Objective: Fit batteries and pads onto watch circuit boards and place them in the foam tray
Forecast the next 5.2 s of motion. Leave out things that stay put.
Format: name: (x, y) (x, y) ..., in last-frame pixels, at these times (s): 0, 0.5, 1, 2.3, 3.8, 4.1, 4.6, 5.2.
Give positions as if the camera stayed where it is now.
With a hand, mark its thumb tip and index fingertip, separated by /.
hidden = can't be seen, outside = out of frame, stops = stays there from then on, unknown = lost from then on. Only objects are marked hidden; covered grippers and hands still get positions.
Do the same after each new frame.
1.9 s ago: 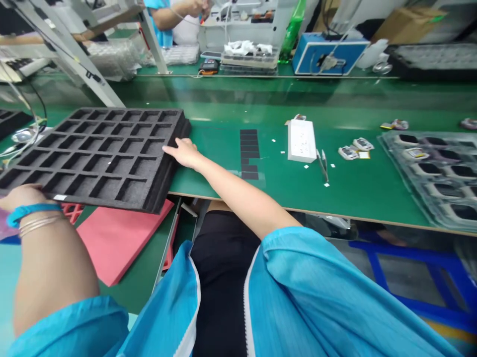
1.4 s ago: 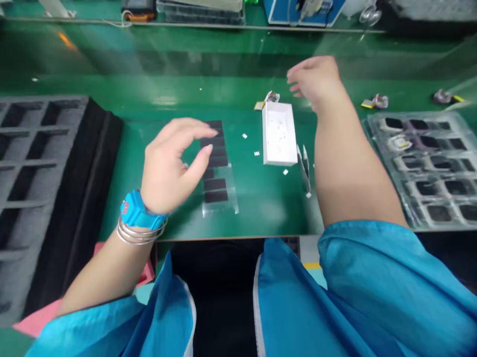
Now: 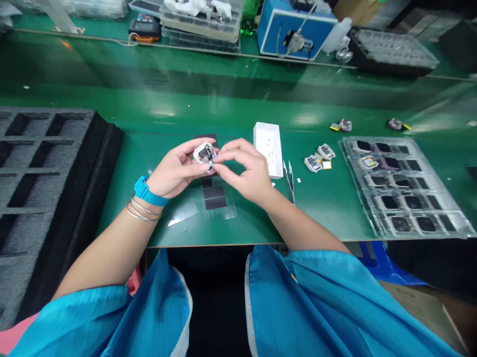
white watch body with battery: (205, 155) (205, 168) (208, 167) (206, 165) (194, 168) (195, 168) (200, 173) (204, 177)
left hand: (214, 169)/(213, 144) (218, 189)/(205, 157) (213, 175)/(209, 154) (208, 169)/(206, 152) (199, 161)/(203, 156) (199, 163)/(204, 158) (208, 167)/(210, 162) (214, 172)/(214, 172)
right hand: (216, 164)/(216, 164) (215, 174)/(211, 174) (264, 149)/(260, 152) (228, 166)/(228, 157) (214, 180)/(210, 182) (212, 177)/(211, 181) (212, 173)/(217, 177) (210, 177)/(216, 175)

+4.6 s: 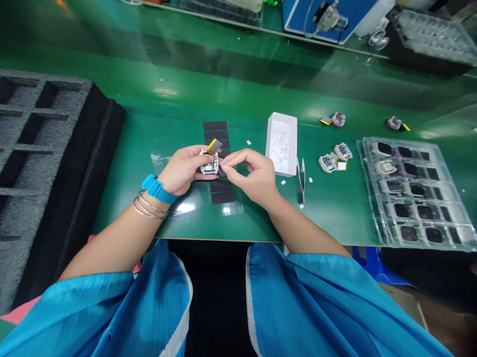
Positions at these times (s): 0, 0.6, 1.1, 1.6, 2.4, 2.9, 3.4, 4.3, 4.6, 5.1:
white watch body with battery: (209, 164) (214, 169) (216, 171) (218, 170) (190, 134) (122, 114) (62, 97) stops
purple watch body with battery: (338, 119) (338, 119) (338, 119) (338, 119) (338, 119) (338, 119) (294, 133) (230, 154) (233, 156) (236, 157)
small black adhesive pad: (221, 165) (217, 173) (217, 175) (219, 173) hidden hidden hidden hidden hidden hidden
left hand: (217, 157)/(220, 152) (223, 164)/(224, 164) (224, 166)/(227, 162) (219, 165)/(228, 159) (194, 129)/(196, 113) (85, 94)/(66, 90) (187, 121)/(187, 112) (231, 170)/(227, 140) (235, 181)/(220, 145) (235, 180)/(223, 144)
right hand: (223, 166)/(228, 171) (219, 170)/(226, 168) (221, 161)/(223, 149) (221, 162)/(216, 167) (220, 167)/(227, 135) (238, 152)/(234, 140) unknown

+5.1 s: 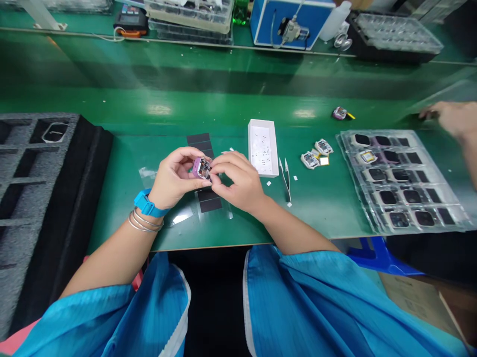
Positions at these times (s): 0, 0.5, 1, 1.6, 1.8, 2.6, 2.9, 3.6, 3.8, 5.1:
purple watch body with battery: (203, 169) (202, 168) (204, 170) (193, 164) (203, 173) (181, 166) (185, 170) (185, 170) (185, 169) (198, 178)
left hand: (213, 188)/(200, 157) (207, 183)/(199, 154) (212, 187)/(205, 157) (196, 172)/(194, 147) (206, 178)/(208, 156) (190, 160)/(188, 156) (193, 162)/(191, 158) (194, 162)/(192, 158) (194, 162)/(191, 157) (207, 172)/(206, 168)
right hand: (214, 172)/(211, 180) (230, 156)/(229, 157) (217, 168)/(214, 176) (214, 171)/(214, 156) (218, 163)/(216, 151) (203, 179)/(200, 180) (201, 182)/(199, 183) (200, 179)/(201, 179) (200, 180)/(200, 182) (205, 178)/(212, 168)

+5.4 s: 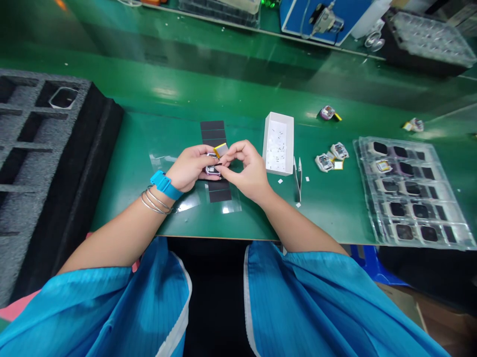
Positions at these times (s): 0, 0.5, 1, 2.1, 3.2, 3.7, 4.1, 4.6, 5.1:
purple watch body with battery: (212, 166) (212, 164) (222, 162) (218, 161) (217, 153) (27, 118) (36, 122) (48, 128) (48, 128)
purple watch body with battery: (327, 113) (327, 113) (327, 113) (327, 113) (327, 113) (327, 113) (327, 113) (316, 88) (227, 162)
small black adhesive pad: (214, 170) (214, 169) (223, 167) (221, 165) hidden hidden hidden hidden hidden
left hand: (221, 161)/(220, 157) (221, 161)/(219, 155) (226, 169)/(226, 152) (223, 168)/(229, 150) (224, 153)/(220, 134) (70, 117)/(22, 92) (73, 123)/(54, 104) (195, 116)/(190, 93) (228, 163)/(235, 149)
right hand: (218, 167)/(229, 156) (218, 168)/(223, 161) (228, 151)/(230, 153) (221, 159)/(217, 162) (216, 164)/(224, 137) (226, 157)/(228, 140) (360, 66)/(360, 53) (294, 101)/(305, 86) (227, 172)/(227, 162)

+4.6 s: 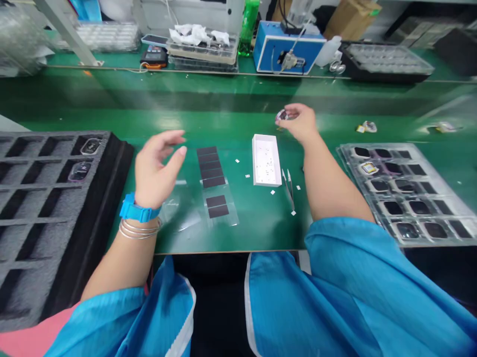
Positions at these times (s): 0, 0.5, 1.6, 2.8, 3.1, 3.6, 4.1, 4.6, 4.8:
purple watch body with battery: (282, 117) (217, 181) (212, 172) (214, 171) (216, 172) (218, 176) (213, 173) (216, 177) (219, 182)
left hand: (188, 150)/(184, 134) (218, 183)/(224, 170) (226, 189)/(215, 162) (227, 186)/(210, 161) (224, 183)/(211, 160) (224, 185)/(216, 162) (220, 180)/(212, 160) (219, 181)/(215, 164) (222, 184)/(222, 169)
right hand: (274, 125)/(281, 112) (219, 189)/(217, 182) (223, 178)/(216, 180) (224, 180)/(219, 183) (243, 168)/(238, 175) (228, 175)/(227, 177) (222, 177)/(224, 173) (235, 180)/(231, 163) (234, 183)/(230, 171)

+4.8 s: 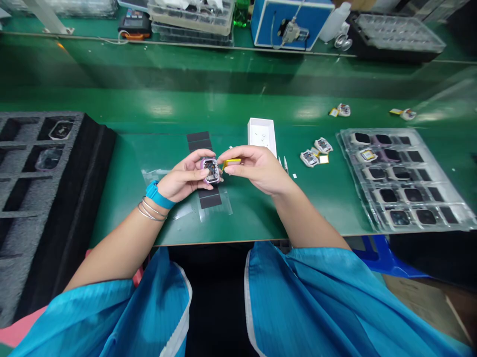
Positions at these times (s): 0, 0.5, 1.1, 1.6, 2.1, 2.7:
purple watch body with battery: (210, 171) (216, 177) (200, 172) (202, 175) stops
small black adhesive pad: hidden hidden hidden (215, 184) (221, 197) (207, 176)
left hand: (212, 173)/(213, 156) (217, 177)/(221, 165) (206, 167)/(206, 164) stops
right hand: (225, 170)/(221, 158) (215, 165)/(214, 155) (220, 178)/(218, 179) (217, 186)/(215, 187) (221, 188)/(224, 193) (205, 176)/(217, 165)

